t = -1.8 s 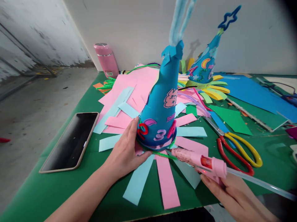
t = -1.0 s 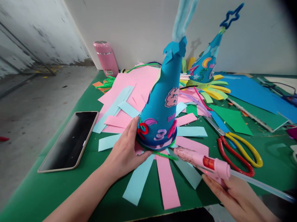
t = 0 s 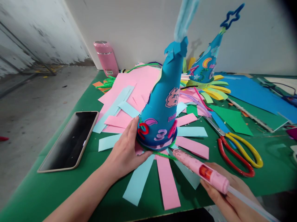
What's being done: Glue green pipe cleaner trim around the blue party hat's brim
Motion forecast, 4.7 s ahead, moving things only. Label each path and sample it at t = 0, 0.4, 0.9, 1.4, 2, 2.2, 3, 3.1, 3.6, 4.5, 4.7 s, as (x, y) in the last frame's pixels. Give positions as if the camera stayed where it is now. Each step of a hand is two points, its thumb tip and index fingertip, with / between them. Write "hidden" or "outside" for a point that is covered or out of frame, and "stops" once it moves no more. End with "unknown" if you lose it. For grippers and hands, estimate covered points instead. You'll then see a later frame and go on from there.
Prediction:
pink hot glue gun: (203, 171) (202, 172) (202, 171) (203, 171) (202, 172) (203, 171) (208, 167) (210, 167) (210, 168) (209, 164) (209, 164)

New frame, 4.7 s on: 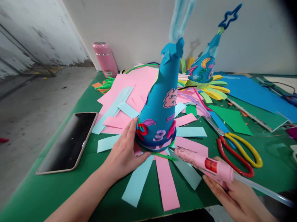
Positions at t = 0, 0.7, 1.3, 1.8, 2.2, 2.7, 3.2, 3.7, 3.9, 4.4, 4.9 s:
pink hot glue gun: (208, 165) (207, 167) (207, 167) (207, 168) (209, 165) (235, 142) (242, 116) (240, 122) stops
green pipe cleaner trim: (160, 155) (160, 155) (160, 155) (160, 155) (160, 155) (160, 155) (160, 155) (160, 155) (160, 155) (164, 154) (164, 150)
left hand: (147, 149)/(137, 118) (146, 149)/(137, 118) (146, 149)/(137, 118) (147, 149)/(137, 118) (146, 149)/(137, 118) (147, 149)/(137, 118) (147, 148)/(136, 117) (151, 152)/(136, 117) (157, 154)/(137, 119) (158, 150)/(135, 119) (163, 149)/(139, 118)
right hand: (206, 181)/(198, 161) (209, 185)/(200, 180) (209, 184)/(199, 176) (210, 184)/(199, 177) (207, 183)/(199, 168) (230, 154)/(230, 160) (243, 121)/(243, 127) (196, 159)/(192, 153) (181, 171)/(180, 161) (178, 155)/(181, 153) (176, 148)/(179, 150)

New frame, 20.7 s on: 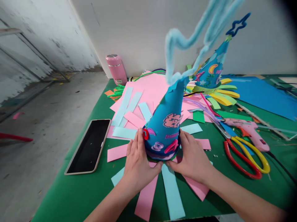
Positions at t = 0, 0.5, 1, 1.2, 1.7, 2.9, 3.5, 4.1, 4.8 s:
blue party hat with pink and blue paper fringe: (165, 126) (164, 130) (166, 128) (167, 126) (167, 126) (162, 120) (163, 122) (162, 122) (162, 120)
green pipe cleaner trim: (164, 162) (163, 162) (163, 161) (164, 160) (162, 159) (160, 153) (160, 152) (160, 153) (157, 152)
left hand: (157, 159)/(142, 128) (156, 158)/(141, 129) (156, 157)/(143, 124) (157, 157)/(144, 123) (154, 155)/(142, 123) (155, 150)/(143, 119) (155, 150)/(143, 119) (155, 152)/(141, 120) (146, 146)/(142, 145)
right hand: (169, 159)/(176, 128) (169, 158)/(175, 128) (168, 157)/(180, 127) (168, 156)/(183, 126) (167, 156)/(183, 127) (164, 150)/(178, 120) stops

